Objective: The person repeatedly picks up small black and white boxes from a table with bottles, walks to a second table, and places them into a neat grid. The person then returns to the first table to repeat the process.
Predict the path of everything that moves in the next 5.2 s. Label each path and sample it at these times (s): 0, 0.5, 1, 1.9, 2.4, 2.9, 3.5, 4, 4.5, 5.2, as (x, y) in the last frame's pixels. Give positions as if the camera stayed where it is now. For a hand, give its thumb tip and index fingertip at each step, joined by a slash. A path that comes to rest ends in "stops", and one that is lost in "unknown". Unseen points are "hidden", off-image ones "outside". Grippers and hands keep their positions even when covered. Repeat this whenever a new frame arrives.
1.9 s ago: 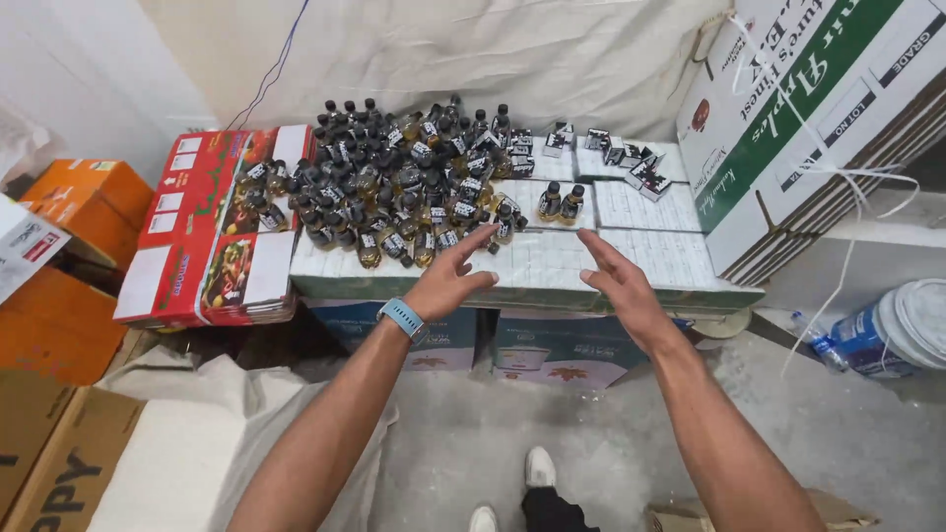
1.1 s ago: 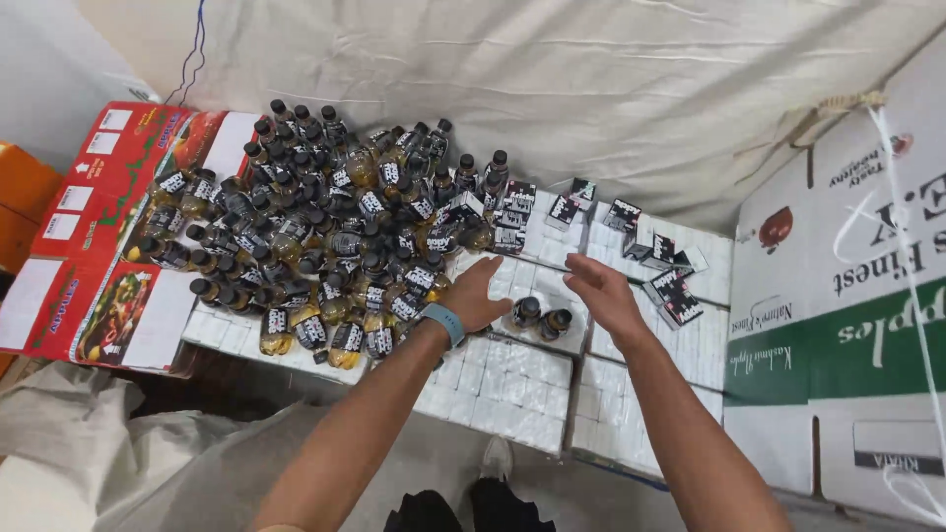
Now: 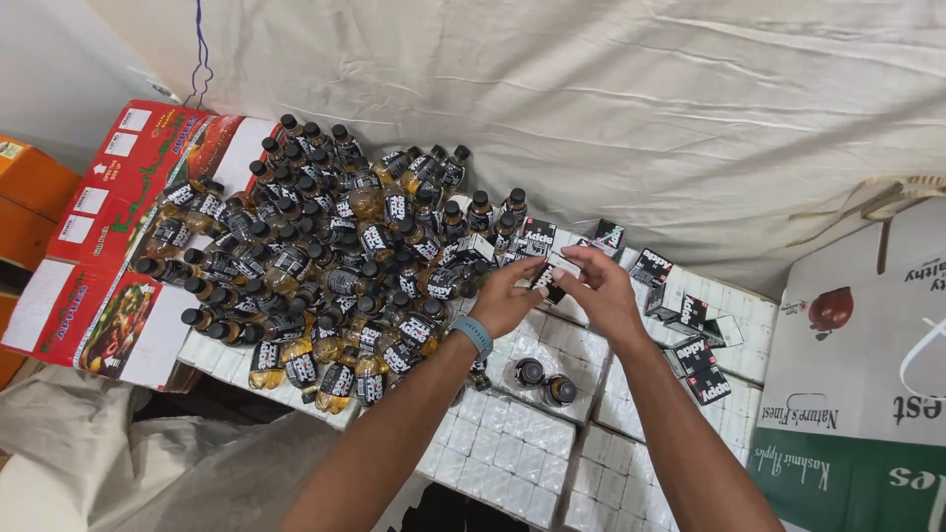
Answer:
small black and white Appy carton: (554, 276) (500, 261) (291, 351) outside hidden hidden hidden hidden hidden hidden
left hand: (546, 293)/(545, 259) (494, 281)/(476, 235) (287, 379)/(254, 332) outside unknown
right hand: (553, 272)/(562, 251) (509, 283)/(520, 234) (306, 367)/(298, 311) outside unknown

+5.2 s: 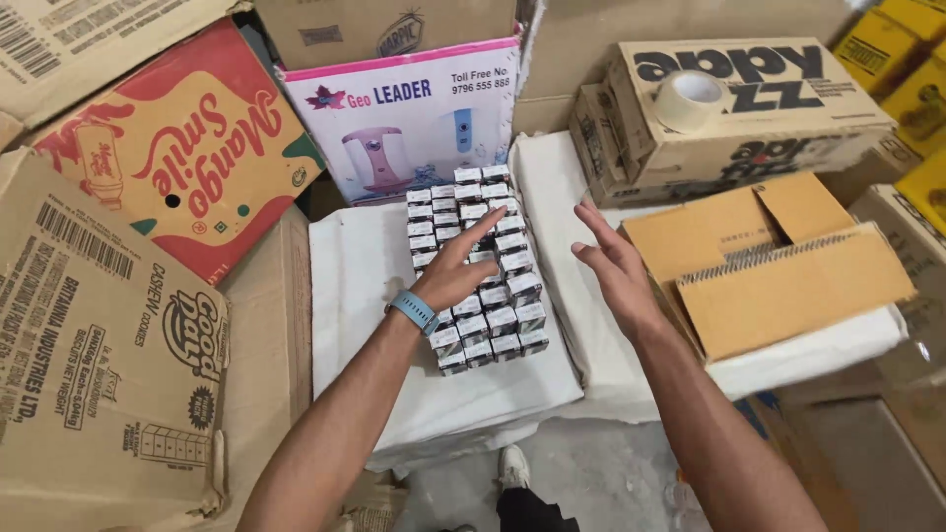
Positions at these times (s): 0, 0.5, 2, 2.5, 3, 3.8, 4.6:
left hand: (493, 271)/(506, 204) (611, 417)/(651, 347) unknown
right hand: (577, 249)/(577, 208) (708, 476)/(738, 413) unknown

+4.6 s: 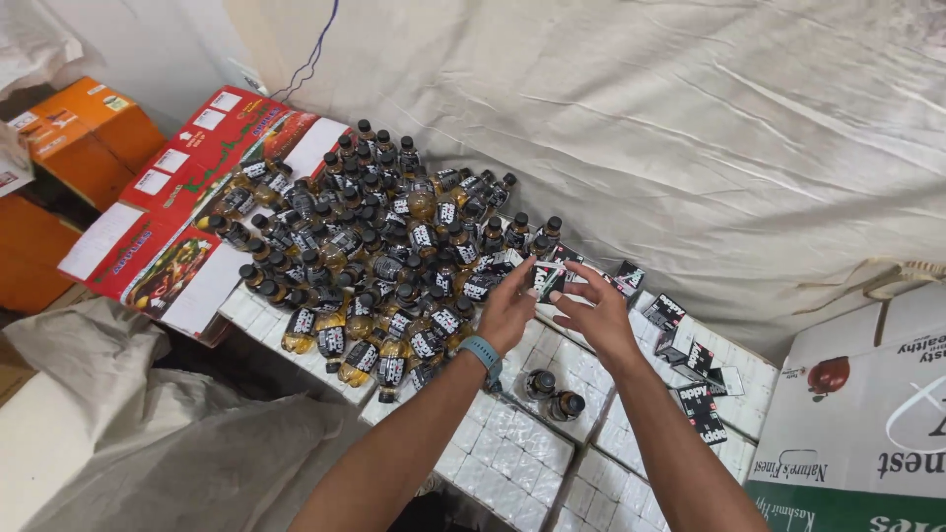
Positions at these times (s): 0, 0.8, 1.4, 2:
small black and white Appy carton with straw: (547, 281) (228, 346) outside hidden
left hand: (533, 291)/(535, 255) (207, 368)/(188, 329) outside unknown
right hand: (550, 295)/(565, 263) (238, 359)/(242, 313) outside unknown

